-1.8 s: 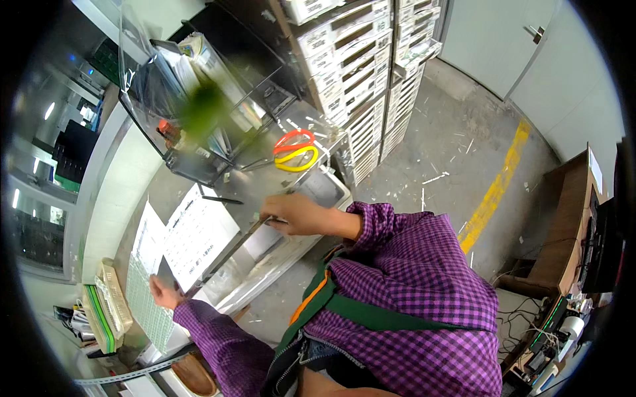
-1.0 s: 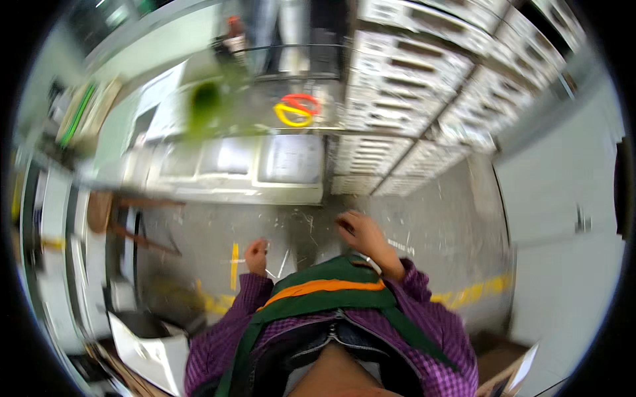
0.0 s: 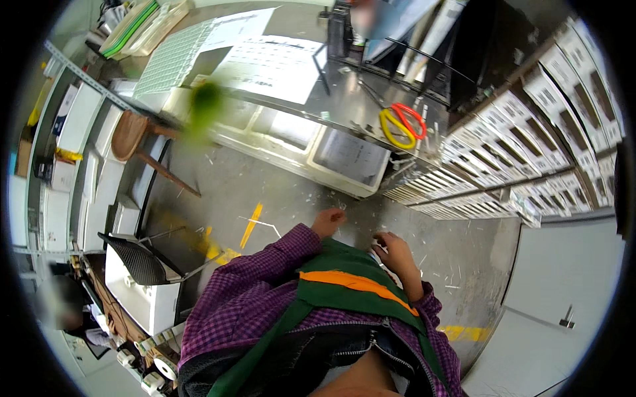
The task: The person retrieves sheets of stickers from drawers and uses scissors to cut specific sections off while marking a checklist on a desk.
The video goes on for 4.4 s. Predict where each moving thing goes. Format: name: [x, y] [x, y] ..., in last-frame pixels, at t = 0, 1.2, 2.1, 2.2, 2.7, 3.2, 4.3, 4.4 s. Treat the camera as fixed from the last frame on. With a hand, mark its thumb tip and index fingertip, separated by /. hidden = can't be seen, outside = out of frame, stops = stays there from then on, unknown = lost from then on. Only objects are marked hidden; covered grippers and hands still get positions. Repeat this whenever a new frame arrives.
white labelled drawer: hidden hidden [552, 200] [552, 200] [556, 208] [553, 231] [557, 237] [557, 237]
stack of green sticker sheets: hidden hidden hidden hidden [552, 195] [545, 213] [565, 189] [564, 189]
left hand: [345, 220]/[343, 214] [334, 223]/[334, 218] [412, 246]/[410, 239] [421, 250]/[419, 243] [488, 223]/[490, 214] [536, 231]/[552, 219] [563, 194]/[571, 185] [563, 194]/[571, 185]
right hand: [374, 247]/[376, 238] [360, 249]/[363, 241] [510, 219]/[512, 209] [529, 214]/[529, 203] [545, 214]/[545, 211] [532, 263]/[532, 249] [539, 235]/[542, 214] [540, 235]/[543, 215]

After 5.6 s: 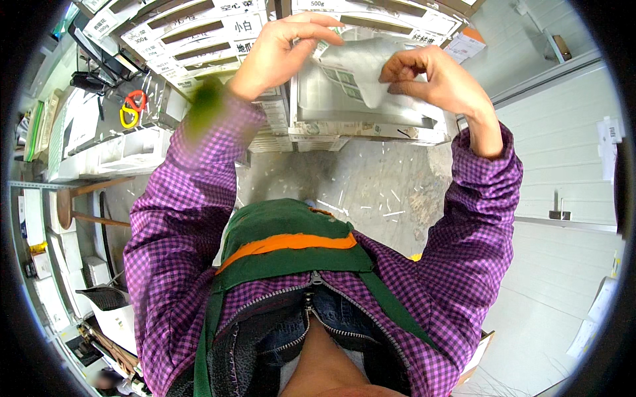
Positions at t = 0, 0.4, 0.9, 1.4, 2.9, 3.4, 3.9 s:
black tethered pen: [100, 108] [100, 108] hidden hidden [104, 103] [79, 104] [87, 103]
white labelled drawer: [368, 107] [368, 107] [368, 107] [353, 88] [81, 93] [81, 93] hidden
green sticker sheet: [360, 77] [347, 95] [347, 202] [130, 132] [57, 130] [79, 121] [83, 126]
stack of green sticker sheets: [338, 42] [343, 39] [363, 72] [363, 72] hidden hidden hidden
left hand: [309, 42]/[338, 43] [325, 36]/[351, 42] [266, 222]/[308, 189] [102, 180]/[102, 160] [57, 146]/[56, 139] [67, 143]/[68, 140] [80, 147]/[78, 141]
right hand: [396, 92]/[386, 82] [338, 135]/[327, 127] [449, 237]/[452, 221] [376, 118]/[373, 122] [105, 111]/[109, 106] [80, 111]/[81, 108] [84, 116]/[87, 114]

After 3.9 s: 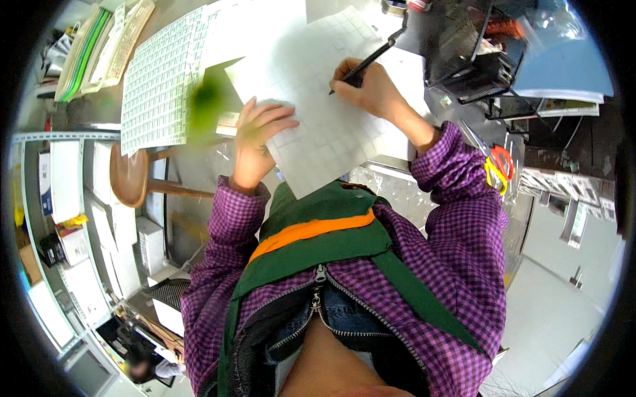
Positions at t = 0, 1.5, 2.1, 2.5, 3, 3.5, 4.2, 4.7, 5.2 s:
black tethered pen: [361, 67] [359, 70] [363, 45] [399, 61] [392, 73] stops
green sticker sheet: [318, 101] [318, 104] [314, 103] [286, 141] [208, 125] [166, 173] [293, 96] [320, 113] [294, 110]
fanned pile of green sticker sheets: [161, 84] [161, 84] [161, 84] [161, 84] [161, 84] [161, 84] [174, 86] [172, 78] [170, 70]
left hand: [294, 138]/[293, 125] [293, 134]/[291, 122] [294, 136]/[290, 123] [218, 142]/[221, 141] [172, 126]/[177, 115] [114, 136]/[116, 126] [137, 160]/[153, 151] [137, 130]/[145, 121] [135, 113]/[140, 105]
right hand: [336, 84]/[340, 83] [339, 88]/[346, 87] [364, 66]/[370, 79] [409, 76]/[417, 50] [320, 217]/[286, 141] [252, 129]/[235, 110] [352, 123]/[353, 116] [384, 154]/[385, 142] [356, 154]/[354, 140]

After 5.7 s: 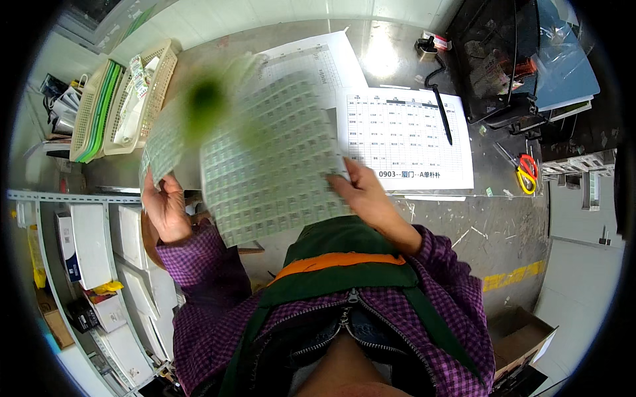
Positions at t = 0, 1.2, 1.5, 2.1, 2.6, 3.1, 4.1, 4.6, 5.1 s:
white labelled drawer: hidden hidden hidden hidden hidden [592, 212] [584, 178] hidden hidden
fanned pile of green sticker sheets: [184, 124] [214, 135] [220, 134] stops
left hand: [150, 171]/[154, 157] [210, 195]/[220, 200] [251, 205]/[263, 207] [325, 189]/[332, 182] [367, 196]/[375, 196] [483, 241]/[483, 238] [583, 193]/[586, 185] [599, 157]/[600, 156] [458, 255]/[455, 250]
right hand: [330, 180]/[324, 167] [290, 162]/[286, 145] [382, 152]/[378, 143] [469, 158]/[467, 155] [460, 157]/[458, 151] [573, 227]/[575, 228] [578, 169]/[583, 165] [547, 184]/[543, 180] [497, 187]/[495, 183]

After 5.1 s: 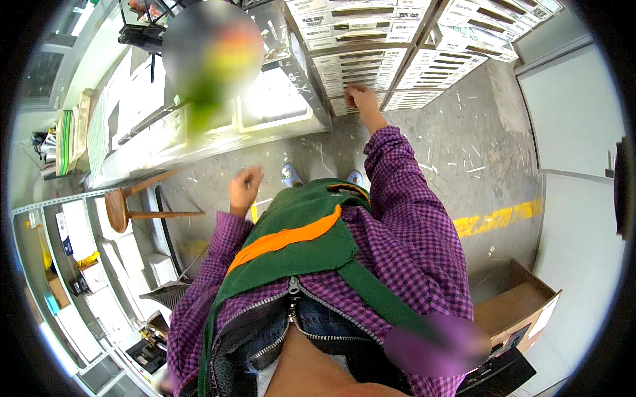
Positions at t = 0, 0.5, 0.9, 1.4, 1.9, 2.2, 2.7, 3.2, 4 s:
white plastic drawer: [360, 66] [361, 65] [365, 83] [363, 83] [363, 83] [365, 83] [368, 91] [357, 102] [357, 102]
small sticker sheet piece: hidden hidden hidden hidden hidden hidden hidden [372, 73] [382, 84]
left hand: [259, 176]/[257, 172] [262, 202]/[261, 198] [280, 187]/[280, 183] [279, 184]/[279, 180] [279, 190]/[278, 186] [278, 192]/[278, 188] [286, 188]/[286, 184] [284, 194]/[283, 190] [288, 180]/[288, 175]
right hand: [348, 88]/[348, 85] [356, 75]/[354, 73] [366, 122]/[363, 119] [357, 93]/[370, 80] [373, 67]/[376, 64] [367, 110]/[366, 101] [369, 130]/[368, 117] [381, 58]/[381, 62] [384, 114]/[385, 110]

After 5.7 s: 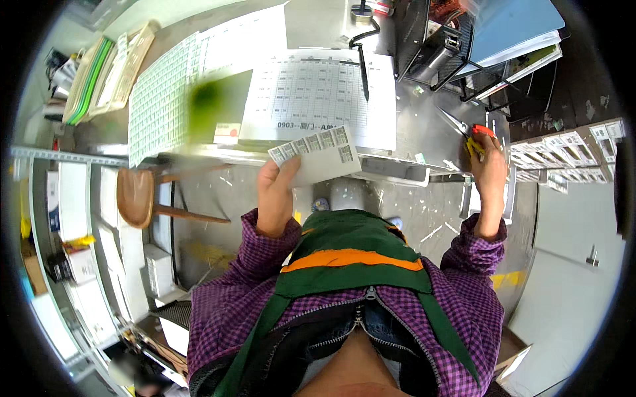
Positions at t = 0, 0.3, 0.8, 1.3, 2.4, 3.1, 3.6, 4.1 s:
red and yellow scissors: [472, 136] [472, 138] [469, 140] [453, 148] [436, 154] [421, 152] [400, 126] [390, 126]
small sticker sheet piece: [316, 156] [326, 145] [359, 158] [327, 144] [324, 116] [336, 123] [347, 130] [360, 156]
left hand: [294, 161]/[300, 148] [311, 147]/[318, 137] [338, 157]/[344, 149] [308, 148]/[311, 138] [298, 117]/[307, 111] [309, 126]/[315, 116] [318, 133]/[323, 119] [354, 121]/[357, 105]
right hand: [478, 153]/[480, 134] [480, 153]/[485, 130] [479, 157]/[480, 133] [458, 164]/[464, 142] [433, 162]/[449, 137] [414, 159]/[434, 130] [381, 144]/[394, 108] [391, 144]/[383, 101]

